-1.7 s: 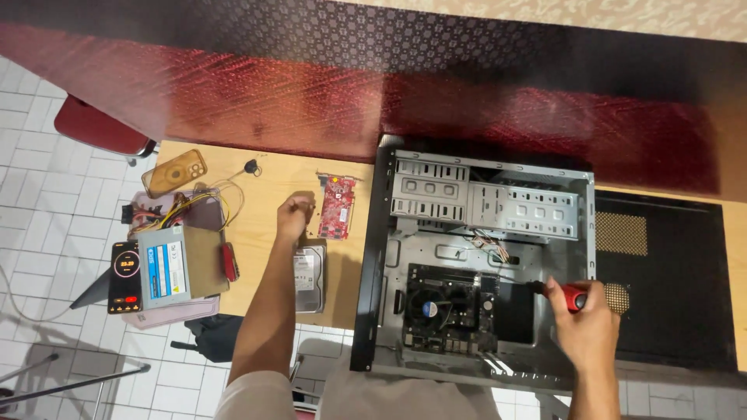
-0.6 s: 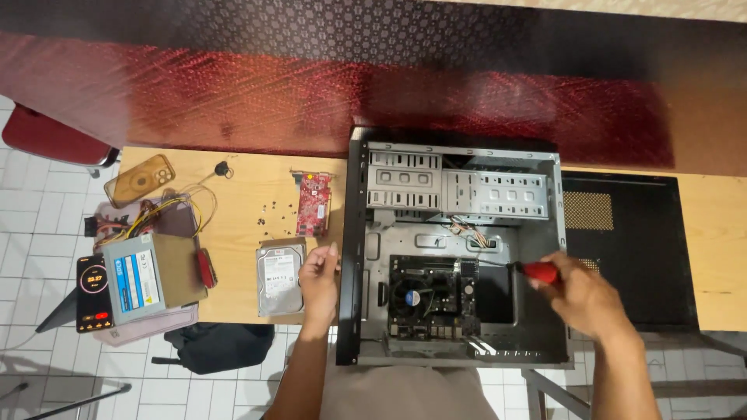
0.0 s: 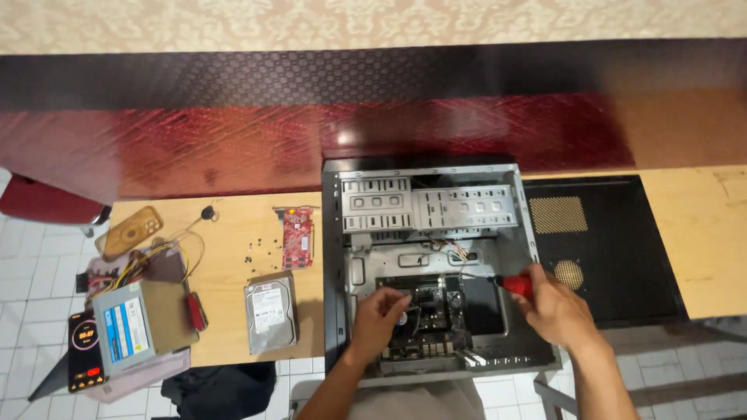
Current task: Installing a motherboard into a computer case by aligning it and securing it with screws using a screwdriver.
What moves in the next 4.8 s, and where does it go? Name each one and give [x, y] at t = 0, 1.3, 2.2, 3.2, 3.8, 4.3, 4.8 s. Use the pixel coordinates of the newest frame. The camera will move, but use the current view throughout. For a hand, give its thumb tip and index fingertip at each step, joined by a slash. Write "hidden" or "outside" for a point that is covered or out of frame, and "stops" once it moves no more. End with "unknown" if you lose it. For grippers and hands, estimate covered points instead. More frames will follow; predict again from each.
red-handled screwdriver: [510, 283] [490, 239] [484, 245] [492, 249] [499, 251] [492, 245] [496, 243]
left hand: [408, 300]/[409, 301] [456, 266]/[450, 264] [432, 258]/[434, 252] [427, 272]/[415, 266] [431, 269]/[416, 273] [435, 264]/[419, 266] [432, 263]/[418, 264]
right hand: [518, 300]/[526, 284] [475, 225]/[473, 228] [488, 223]/[482, 229] [500, 230]/[500, 236] [502, 235]/[498, 243] [506, 227]/[488, 237] [507, 236]/[502, 227]

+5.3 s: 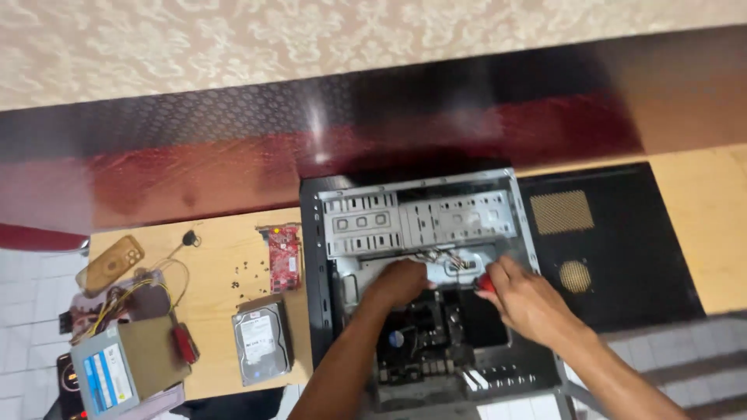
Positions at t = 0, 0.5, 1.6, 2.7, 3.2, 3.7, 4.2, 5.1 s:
red-handled screwdriver: [483, 283] [494, 280] [497, 285] [497, 292] [494, 292] [503, 294] [501, 290] [503, 286]
left hand: [431, 286]/[421, 290] [433, 296]/[424, 294] [419, 289]/[419, 287] [415, 284]/[417, 281] [420, 291]/[421, 289] [423, 305]/[424, 306] stops
right hand: [480, 291]/[496, 285] [491, 287]/[521, 281] [498, 301]/[519, 289] [513, 317]/[522, 297] [500, 311]/[521, 300] [512, 316]/[528, 302] [510, 309]/[526, 292] [518, 304]/[525, 283]

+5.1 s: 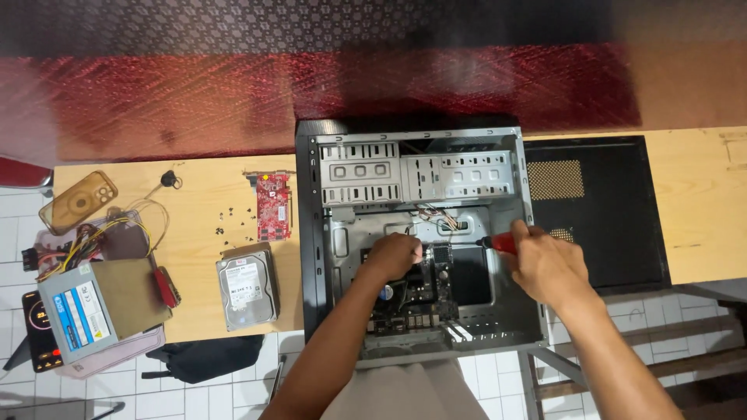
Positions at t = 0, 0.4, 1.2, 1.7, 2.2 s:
right hand: [511, 261]/[519, 241] [502, 261]/[508, 244] [494, 246]/[518, 235] [490, 267]/[502, 234] [494, 251]/[510, 242]

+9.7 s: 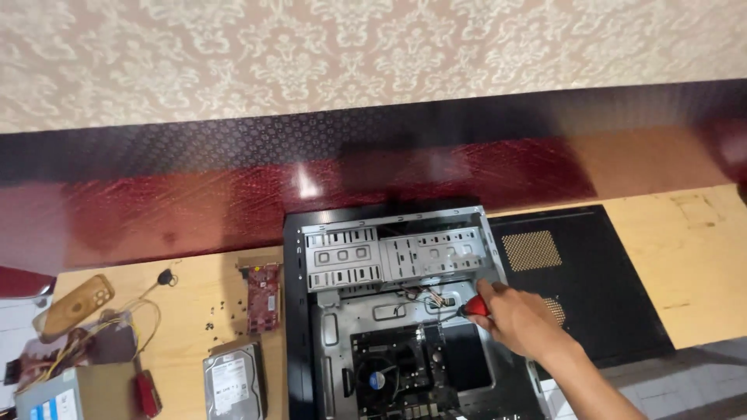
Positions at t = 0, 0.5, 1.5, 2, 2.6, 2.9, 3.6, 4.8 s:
right hand: [474, 316]/[484, 298] [471, 315]/[479, 305] [501, 332]/[488, 307] [498, 334]/[490, 312] [493, 335]/[488, 312] [493, 332]/[493, 317] [481, 327]/[495, 319] [482, 322]/[509, 335]

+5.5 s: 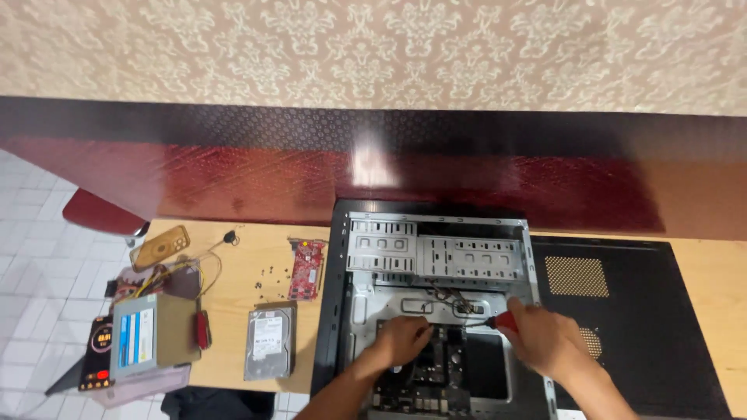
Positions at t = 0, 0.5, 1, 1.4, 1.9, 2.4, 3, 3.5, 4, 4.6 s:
red-handled screwdriver: [500, 321] [502, 321] [502, 323] [494, 326] [487, 327] [485, 329] [482, 328] [481, 326] [487, 323] [484, 315]
left hand: [431, 328]/[419, 338] [392, 307]/[394, 317] [395, 302]/[400, 312] [397, 300]/[402, 312] [399, 302]/[405, 316] [403, 306]/[407, 318] [400, 304]/[405, 315] [391, 298]/[397, 309] stops
right hand: [501, 325]/[513, 320] [511, 335]/[513, 325] [500, 332]/[515, 319] [490, 325]/[514, 329] [484, 335]/[502, 320] [489, 334]/[500, 339] [508, 340]/[503, 335] [497, 329]/[502, 341] [490, 327]/[510, 339] [496, 315]/[500, 315]

